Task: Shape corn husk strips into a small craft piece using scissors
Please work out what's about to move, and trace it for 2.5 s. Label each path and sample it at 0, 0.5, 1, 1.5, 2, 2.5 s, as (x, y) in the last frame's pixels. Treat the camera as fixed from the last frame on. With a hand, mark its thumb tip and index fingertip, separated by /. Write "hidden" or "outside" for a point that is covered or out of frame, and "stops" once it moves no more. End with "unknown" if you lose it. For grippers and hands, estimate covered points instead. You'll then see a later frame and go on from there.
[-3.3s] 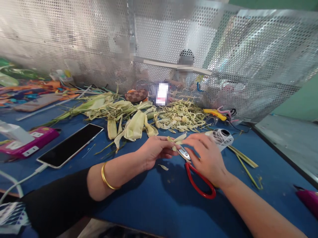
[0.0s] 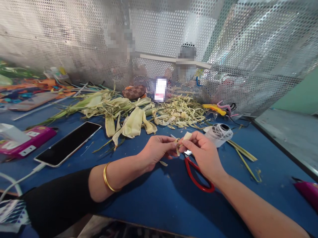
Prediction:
small knotted corn husk strip piece: (179, 143) (179, 142) (178, 143) (177, 142) (178, 147) (181, 155)
left hand: (183, 144)/(182, 146) (181, 145)/(181, 146) (182, 145)/(181, 147) (179, 144)/(177, 142) (182, 149)/(178, 147) (181, 158)/(183, 157)
right hand: (182, 139)/(184, 144) (181, 140)/(177, 139) (181, 139)/(177, 140) (179, 142)/(183, 141) (179, 143)/(184, 140) (179, 145)/(184, 150)

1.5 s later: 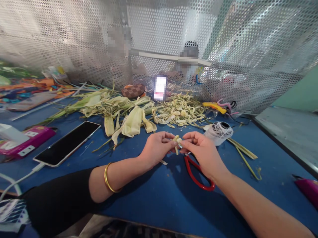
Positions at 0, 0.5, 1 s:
small knotted corn husk strip piece: (177, 141) (178, 145) (181, 154)
left hand: (179, 143)/(176, 141) (182, 148)/(178, 146) (181, 157)/(182, 155)
right hand: (178, 140)/(183, 139) (179, 142)/(184, 138) (179, 144)/(184, 148)

